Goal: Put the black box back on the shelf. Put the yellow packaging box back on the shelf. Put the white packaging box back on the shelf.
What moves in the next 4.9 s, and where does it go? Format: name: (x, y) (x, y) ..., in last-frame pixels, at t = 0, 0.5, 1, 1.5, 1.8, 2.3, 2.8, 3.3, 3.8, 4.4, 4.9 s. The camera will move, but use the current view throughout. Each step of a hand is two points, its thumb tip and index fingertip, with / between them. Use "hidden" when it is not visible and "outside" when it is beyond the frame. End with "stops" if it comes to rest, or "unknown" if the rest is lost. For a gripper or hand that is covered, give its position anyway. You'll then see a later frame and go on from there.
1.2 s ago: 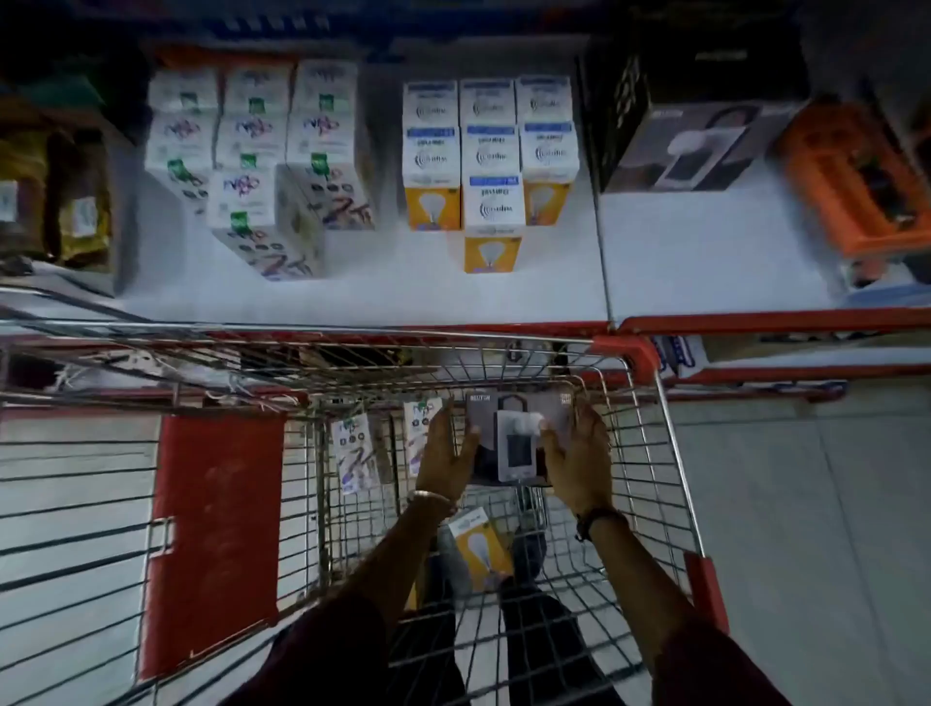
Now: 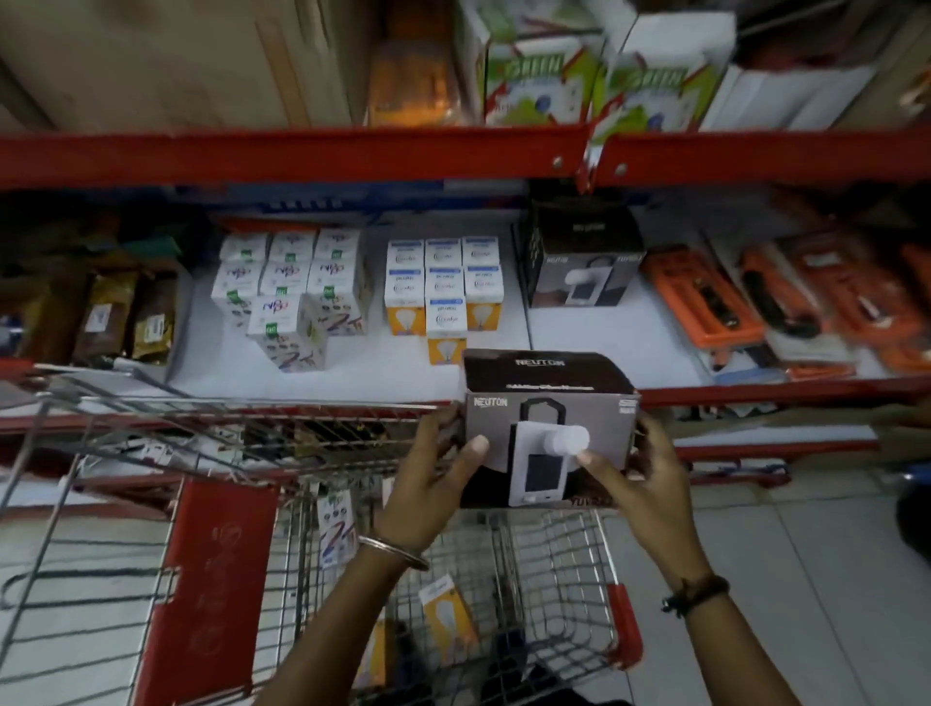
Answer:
black Neuton box: (550, 431) (604, 323) (598, 326) (612, 323) stops
yellow light bulb box: (372, 652) (372, 652) (372, 652) (372, 652) (378, 615) (371, 613) (354, 474) (369, 328) (400, 329) (391, 333) (391, 333)
yellow light bulb box: (448, 617) (448, 617) (448, 617) (448, 617) (436, 603) (441, 594) (463, 477) (497, 332) stops
left hand: (482, 441)/(470, 403) (567, 323)/(559, 322) (561, 324)/(548, 317) (426, 502)/(416, 496) (395, 611)/(367, 601) (390, 595)/(368, 569) (362, 487)/(337, 462) (395, 351)/(369, 336) (422, 350)/(400, 336) (337, 468)/(323, 452) (358, 510)/(330, 489)
right hand: (581, 457)/(613, 406) (652, 322)/(660, 318) (640, 323)/(671, 311) (457, 533)/(473, 508) (417, 609)/(441, 561) (420, 597)/(443, 548) (458, 490)/(480, 456) (487, 352)/(517, 330) (477, 345)/(506, 324) (424, 448)/(445, 437) (373, 510)/(425, 474)

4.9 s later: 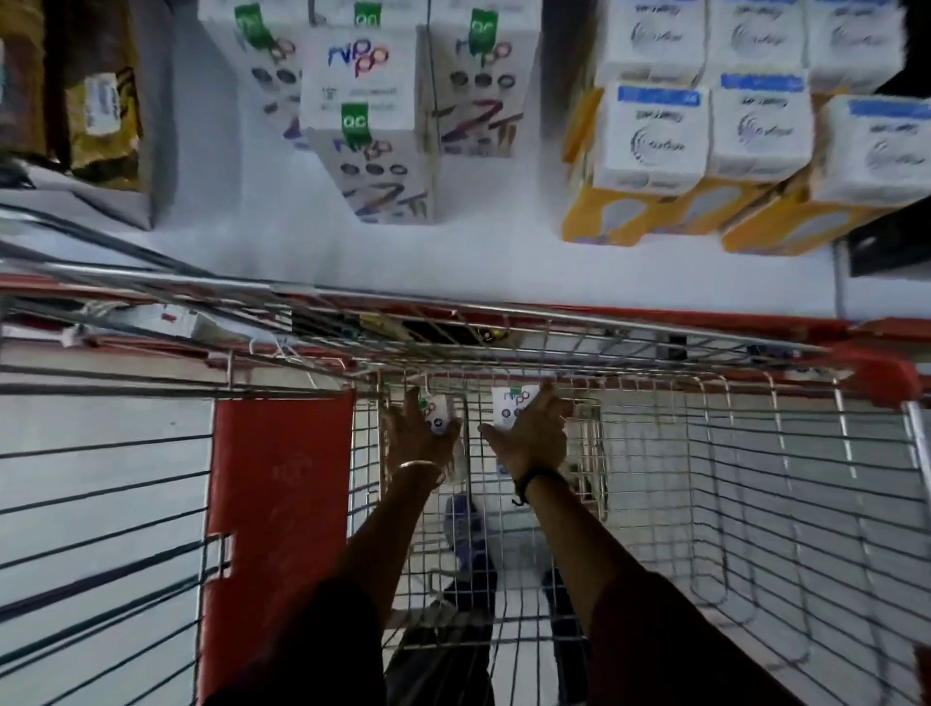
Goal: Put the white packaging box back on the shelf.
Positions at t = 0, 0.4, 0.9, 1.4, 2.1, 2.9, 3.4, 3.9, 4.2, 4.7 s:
yellow light bulb box: (634, 163) (634, 163) (634, 163) (634, 163) (634, 163) (634, 163) (634, 163) (664, 152) (645, 157) (649, 140)
yellow light bulb box: (841, 172) (841, 172) (841, 172) (841, 172) (841, 172) (841, 172) (841, 172) (852, 173) (816, 168) (822, 152)
white Nippo box: (433, 422) (444, 436) (387, 449) outside (209, 116) (253, 108) stops
white Nippo box: (515, 418) (536, 439) (635, 424) (577, 38) (494, 120) (481, 124) stops
left hand: (459, 423)/(418, 388) (467, 435)/(433, 396) (429, 465)/(327, 378) (148, 106)/outside (308, 159)/(169, 109) (222, 99)/(241, 121) (196, 99)/(221, 164) (668, 153)/(575, 164) (656, 142)/(575, 166) (644, 122)/(596, 154)
right hand: (481, 426)/(551, 383) (521, 452)/(555, 405) (609, 450)/(715, 342) (499, 143)/(641, 30) (401, 166)/(551, 130) (504, 117)/(496, 164) (520, 119)/(499, 168) (907, 184)/(825, 213) (858, 152)/(771, 199) (855, 136)/(785, 172)

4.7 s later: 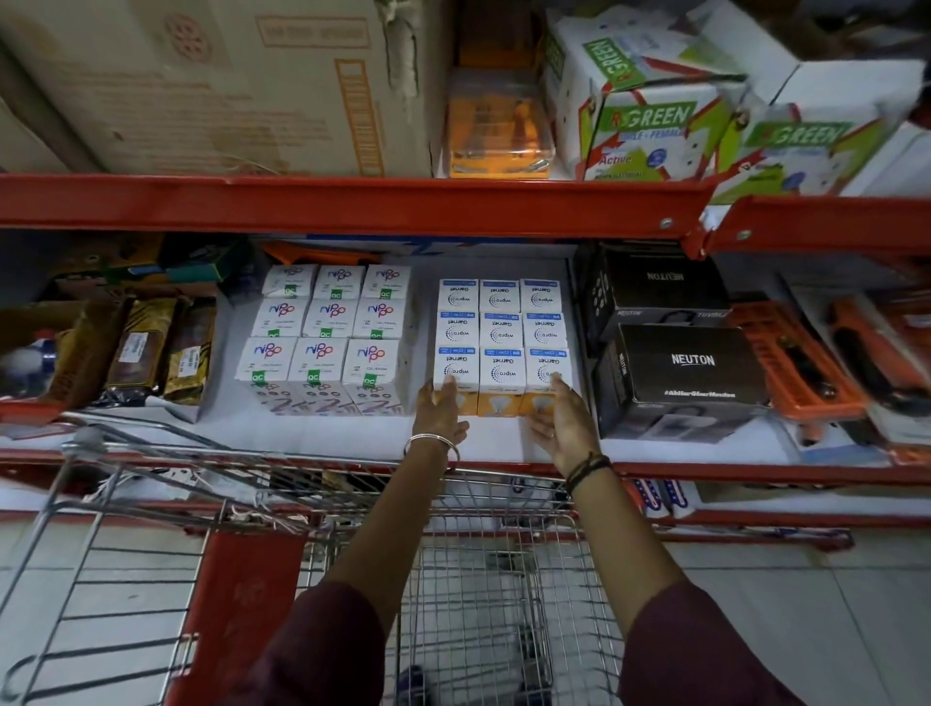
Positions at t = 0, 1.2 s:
left hand: (449, 373)/(442, 381) (626, 412)/(650, 350)
right hand: (552, 375)/(540, 387) (689, 412)/(698, 343)

